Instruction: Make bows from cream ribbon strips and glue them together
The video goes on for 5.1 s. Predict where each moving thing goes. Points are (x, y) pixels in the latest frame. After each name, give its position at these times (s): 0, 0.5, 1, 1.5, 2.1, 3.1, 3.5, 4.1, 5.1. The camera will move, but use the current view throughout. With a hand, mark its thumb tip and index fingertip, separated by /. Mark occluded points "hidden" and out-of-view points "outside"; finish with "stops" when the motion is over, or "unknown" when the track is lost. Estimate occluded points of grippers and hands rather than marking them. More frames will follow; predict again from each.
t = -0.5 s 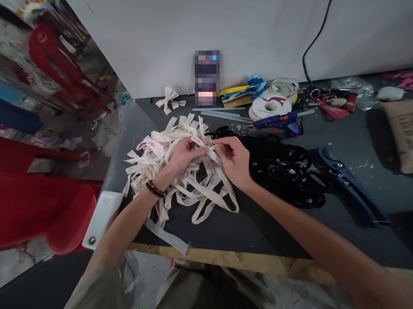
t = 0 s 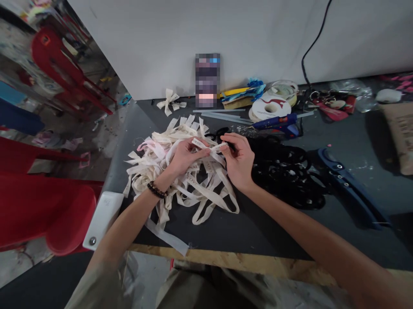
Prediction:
left hand: (216, 150)/(207, 148) (211, 146)/(204, 145) (212, 148)/(208, 146) (211, 146)/(206, 141) (213, 149)/(210, 142) (217, 153)/(208, 152) (219, 157)/(208, 156) (212, 148)/(200, 146) (210, 143)/(201, 149)
right hand: (218, 144)/(216, 139) (210, 147)/(208, 143) (217, 143)/(214, 141) (214, 147)/(213, 136) (210, 146)/(211, 147) (212, 143)/(208, 150) (213, 145)/(210, 149) (222, 140)/(216, 142) (211, 147)/(218, 135)

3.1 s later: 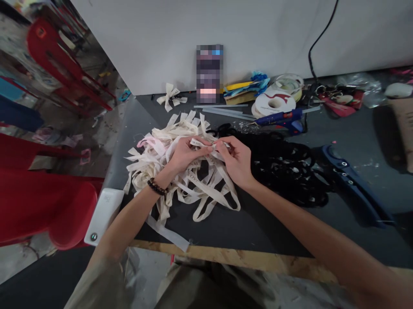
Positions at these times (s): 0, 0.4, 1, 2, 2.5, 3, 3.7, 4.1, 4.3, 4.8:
left hand: (218, 149)/(209, 149) (221, 154)/(209, 153) (213, 144)/(201, 143) (211, 140)/(202, 146) (210, 138)/(204, 148) (214, 145)/(207, 147) (213, 141)/(205, 147) (207, 133)/(202, 145) (213, 142)/(208, 137) (214, 145)/(207, 137)
right hand: (213, 140)/(209, 146) (214, 141)/(211, 146) (224, 136)/(217, 139) (212, 144)/(219, 131) (210, 145)/(215, 131) (213, 145)/(217, 127) (212, 145)/(218, 128) (211, 144)/(219, 126) (212, 144)/(219, 127) (219, 140)/(216, 134)

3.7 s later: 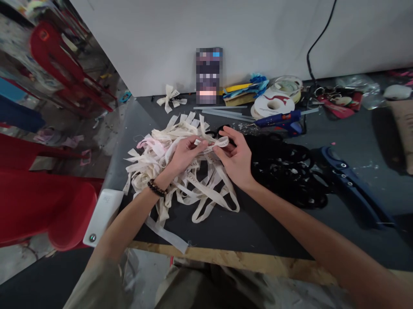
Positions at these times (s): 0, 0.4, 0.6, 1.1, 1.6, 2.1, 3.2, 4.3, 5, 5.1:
left hand: (213, 142)/(204, 148) (207, 134)/(202, 146) (212, 143)/(208, 138) (214, 146)/(207, 138) (214, 145)/(209, 134) (211, 144)/(205, 133) (213, 146)/(206, 134) (211, 141)/(202, 151) (212, 141)/(198, 150) (211, 138)/(196, 151)
right hand: (211, 146)/(218, 129) (211, 145)/(218, 128) (212, 145)/(219, 128) (219, 141)/(216, 135) (223, 138)/(223, 135) (228, 136)/(227, 136) (209, 146)/(222, 133) (211, 146)/(216, 139) (208, 148)/(212, 141) (207, 149)/(211, 142)

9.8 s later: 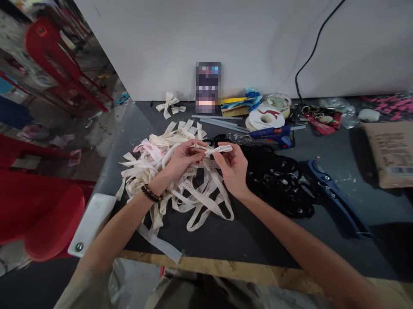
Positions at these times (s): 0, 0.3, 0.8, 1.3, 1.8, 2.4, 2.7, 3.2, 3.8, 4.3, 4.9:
left hand: (211, 155)/(205, 149) (211, 154)/(207, 150) (214, 157)/(209, 158) (211, 157)/(208, 159) (210, 155)/(210, 155) (211, 154)/(206, 152) (208, 148)/(194, 158) (211, 147)/(192, 159) (214, 155)/(200, 159) (214, 154)/(201, 158) (216, 156)/(205, 162)
right hand: (211, 152)/(214, 147) (211, 152)/(216, 145) (209, 153)/(215, 145) (220, 148)/(213, 147) (218, 147)/(215, 150) (209, 152)/(212, 148) (208, 152)/(213, 144) (202, 158)/(209, 145) (203, 157)/(210, 146) (205, 155)/(206, 153) (206, 152)/(206, 157)

